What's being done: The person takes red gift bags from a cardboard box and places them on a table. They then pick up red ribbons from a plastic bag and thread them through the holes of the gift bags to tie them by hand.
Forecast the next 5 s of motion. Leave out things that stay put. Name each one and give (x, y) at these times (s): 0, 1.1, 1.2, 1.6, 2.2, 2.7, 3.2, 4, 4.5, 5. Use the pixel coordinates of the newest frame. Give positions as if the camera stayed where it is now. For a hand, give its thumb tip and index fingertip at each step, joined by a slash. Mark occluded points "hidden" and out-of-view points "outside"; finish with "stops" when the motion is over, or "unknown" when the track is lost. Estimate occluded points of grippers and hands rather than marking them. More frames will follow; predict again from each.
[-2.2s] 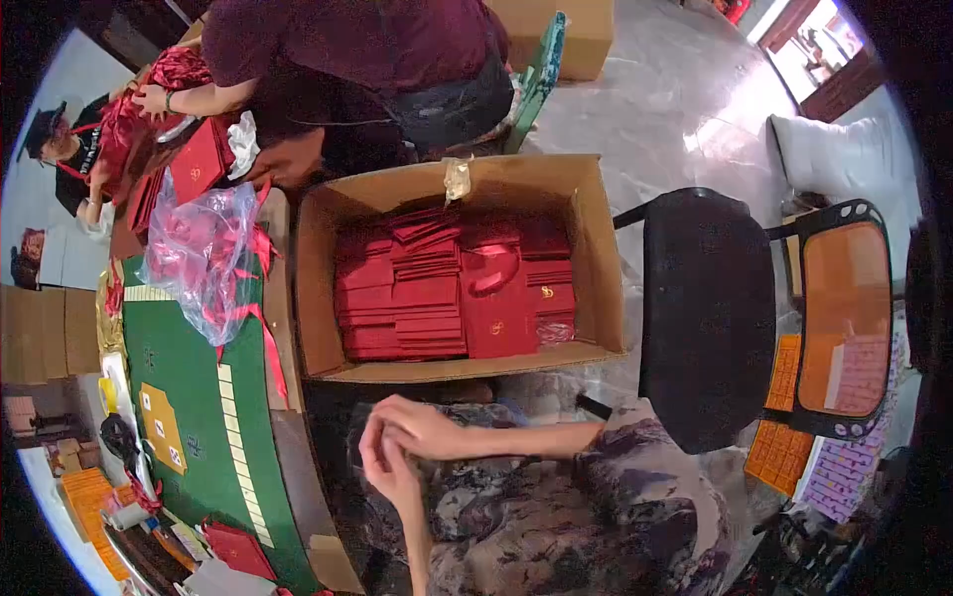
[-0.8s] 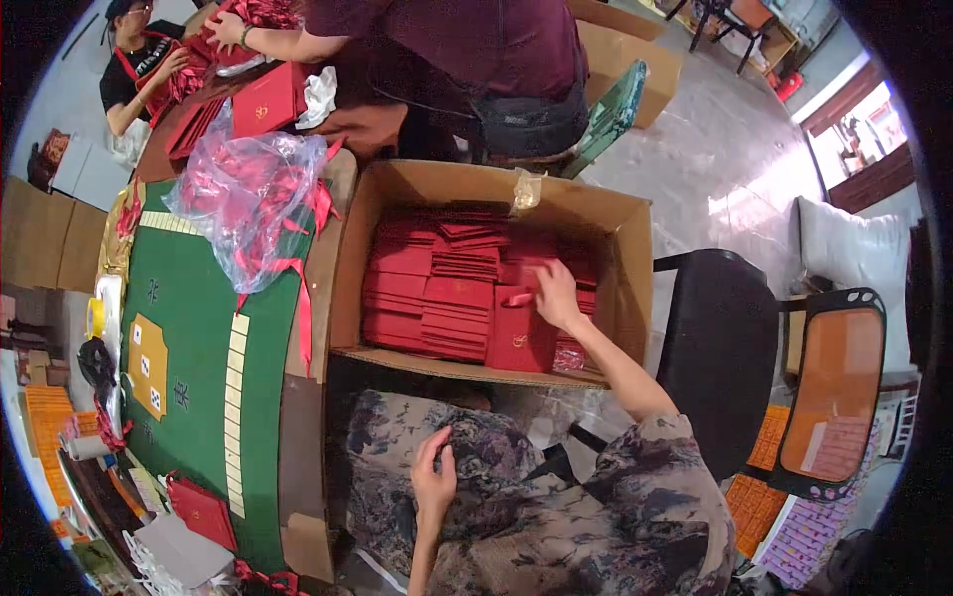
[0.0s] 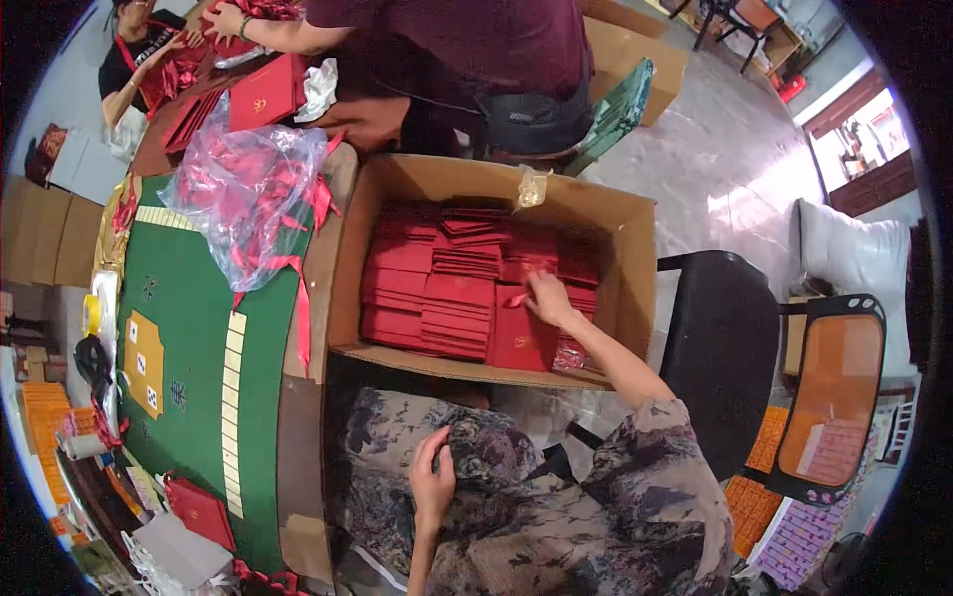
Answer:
red gift bag with ribbon: (523, 326) (338, 475) (326, 487) (306, 511) (286, 479) (271, 508) (287, 539) (274, 553) stops
red satin ribbon: (518, 299) (351, 416) (348, 427) (290, 412) (298, 375) (289, 422) (270, 484) stops
left hand: (444, 447)/(445, 429) (340, 475)/(317, 461) (322, 487)/(301, 476) (306, 502)/(287, 488) (286, 495)/(280, 487) (291, 518)/(271, 511) (286, 562)/(278, 562) (330, 504)/(300, 498) (355, 490)/(325, 484) (356, 491)/(327, 483)
right hand: (527, 299)/(532, 283) (375, 424)/(365, 411) (390, 443)/(382, 431) (309, 396)/(306, 388) (324, 470)/(306, 433) (321, 482)/(301, 467) (368, 435)/(360, 430) (540, 330)/(542, 303) (538, 333)/(541, 307) (529, 342)/(538, 306)

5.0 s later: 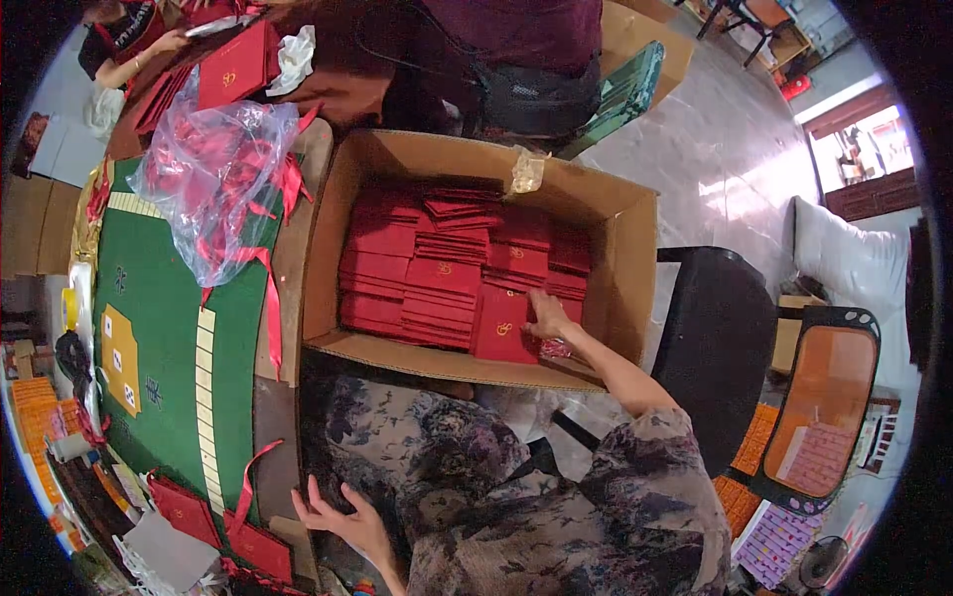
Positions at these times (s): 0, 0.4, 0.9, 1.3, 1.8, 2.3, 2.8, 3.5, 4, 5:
stack of red gift bags: (506, 325) (505, 325) (487, 327) (271, 507) (253, 521) (258, 532) stops
left hand: (339, 488)/(309, 480) (342, 486)/(312, 479) (334, 494)/(305, 487) (342, 469)/(262, 467) (299, 481)/(252, 498) (316, 492)/(263, 515) (334, 493)/(282, 529) (342, 486)/(290, 520) stops
right hand: (520, 330)/(530, 292) (527, 329)/(529, 298) (534, 305)/(527, 268) (350, 429)/(333, 393) (314, 448)/(290, 426) (328, 451)/(290, 426) (329, 447)/(292, 424) (331, 444)/(299, 424) (335, 441)/(302, 422) (323, 451)/(294, 431)

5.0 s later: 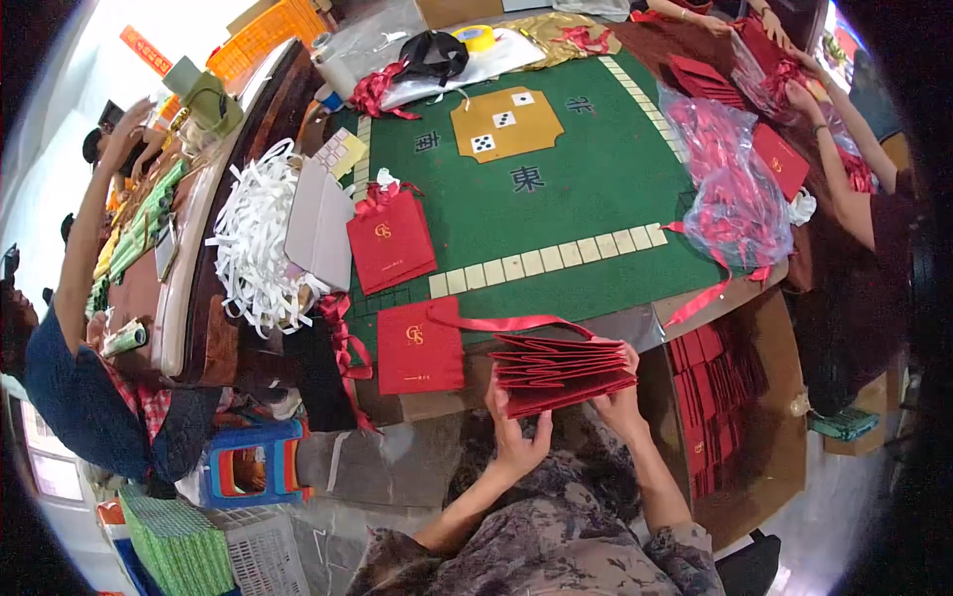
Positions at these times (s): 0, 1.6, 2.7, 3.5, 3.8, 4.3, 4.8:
red gift bag with ribbon: (420, 346) (420, 346) (420, 346) (420, 346) (420, 346) (433, 336) (539, 256)
stack of red gift bags: (561, 372) (546, 341) (442, 324) (548, 420) (536, 447) (514, 447) (462, 401)
red satin ribbon: (502, 323) (502, 323) (502, 323) (502, 323) (490, 324) (478, 312) (610, 311)
left hand: (544, 410)/(500, 380) (512, 359)/(478, 319) (435, 355)/(407, 320) (536, 419)/(531, 389) (518, 440)/(517, 417) (496, 446)/(497, 423) (447, 414)/(443, 397)
right hand: (584, 381)/(593, 348) (576, 376)/(589, 358) (519, 338)/(519, 307) (574, 380)/(562, 365) (521, 326)/(520, 302) (470, 339)/(463, 291) (591, 256)/(588, 233)

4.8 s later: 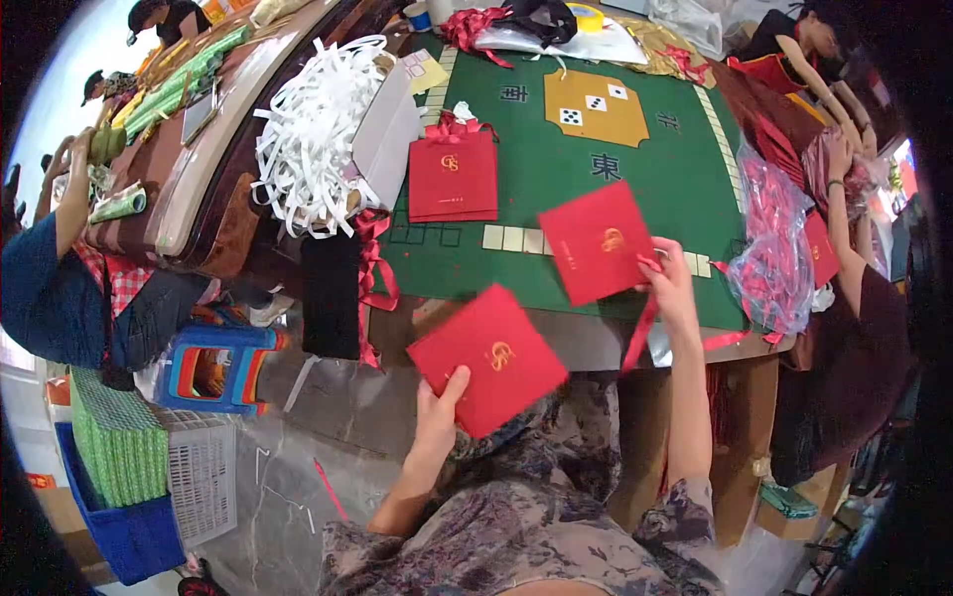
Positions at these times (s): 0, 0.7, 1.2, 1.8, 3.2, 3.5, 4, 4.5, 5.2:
red gift bag with ribbon: (599, 243) (475, 268) (444, 279) stops
stack of red gift bags: (487, 361) (430, 298) (433, 290) (414, 282) (453, 296) stops
red gift bag with gold logo: hidden hidden hidden hidden hidden (688, 473) (665, 449) (609, 426) (603, 426)
red satin ribbon: (645, 319) (563, 330) (525, 326) (512, 328) (491, 316) stops
left hand: (465, 370)/(459, 350) (415, 304)/(414, 289) (399, 300)/(419, 284) (395, 303)/(402, 298) (375, 330)/(369, 314) (441, 371)/(428, 345) (588, 411)/(589, 397) (603, 422)/(601, 401) (592, 422)/(590, 405)
right hand: (645, 262)/(648, 240) (522, 257)/(516, 232) (477, 253)/(475, 233) (499, 287)/(512, 255) (677, 476)/(687, 468) (688, 494)/(698, 484) (668, 489)/(678, 473) (674, 476)/(686, 465) (682, 475)/(685, 471)

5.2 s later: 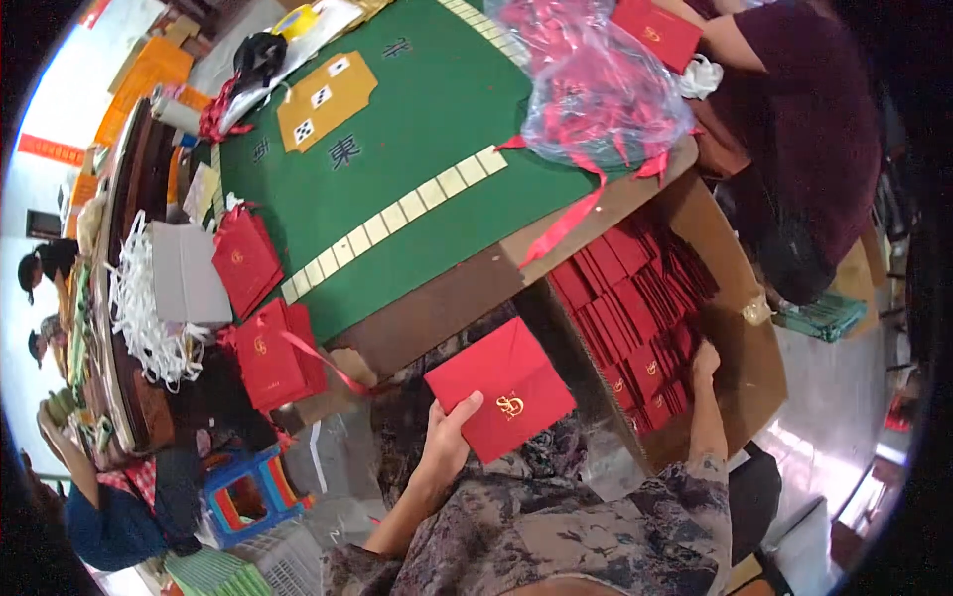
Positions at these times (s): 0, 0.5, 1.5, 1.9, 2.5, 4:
red gift bag with ribbon: (270, 355) (270, 355) (270, 355) (270, 355) (292, 344) (429, 302)
red gift bag with gold logo: (500, 389) (497, 386) (404, 352) (389, 328) (266, 383) (274, 352)
red gift bag with gold logo: hidden (718, 382) (435, 388) (390, 332) (265, 384) (276, 355)
red satin ribbon: (319, 358) (319, 358) (319, 358) (319, 358) (337, 354) (476, 242)
left hand: (478, 395)/(476, 375) (472, 386)/(478, 365) (374, 356)/(393, 338) (319, 376)/(364, 367) (253, 416)/(250, 402) (263, 378)/(250, 369)
right hand: (700, 344)/(701, 337) (718, 395)/(730, 377) (460, 418)/(428, 354) (432, 341)/(402, 323) (291, 330)/(302, 328) (468, 246)/(464, 232)

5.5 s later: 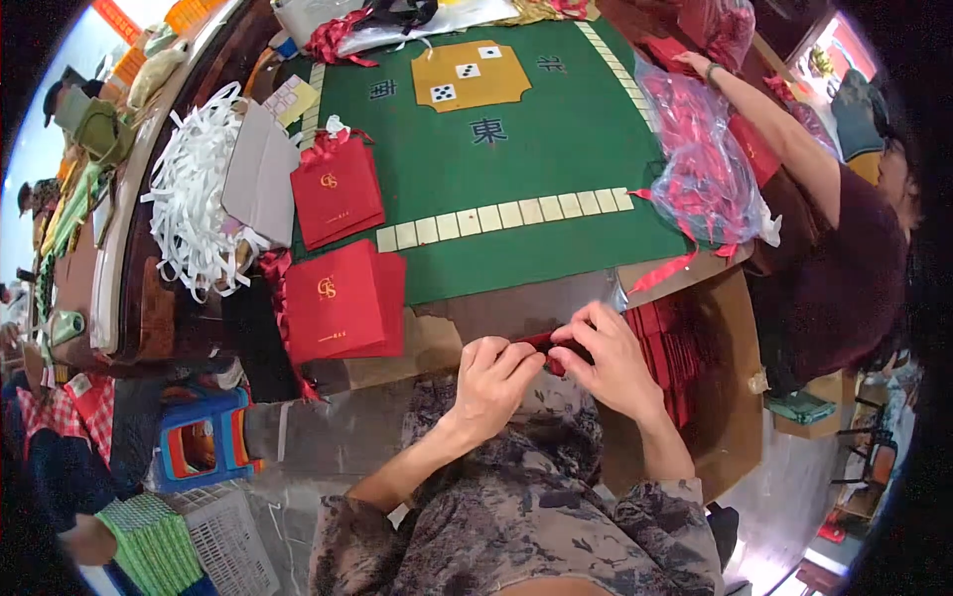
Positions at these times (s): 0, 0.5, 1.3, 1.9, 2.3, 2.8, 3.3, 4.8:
red gift bag with ribbon: (545, 349) (540, 347) (538, 394) (556, 389) (507, 353) (501, 316) (492, 309) (525, 332)
red satin ribbon: (557, 364) (559, 372) (562, 383) (560, 360) (515, 342) (570, 319) (572, 302) (535, 279)
left hand: (529, 372)/(540, 358) (529, 351)/(538, 344) (538, 370)/(540, 360) (546, 390)/(542, 382) (492, 339)/(484, 328) (485, 280)/(473, 272) (585, 348)/(602, 320) (490, 315)/(490, 306)
right hand: (559, 353)/(565, 336) (551, 332)/(560, 326) (552, 350)/(552, 353) (558, 314)/(560, 318) (563, 316)/(560, 291) (622, 352)/(625, 351) (603, 348)/(613, 342) (523, 323)/(526, 314)

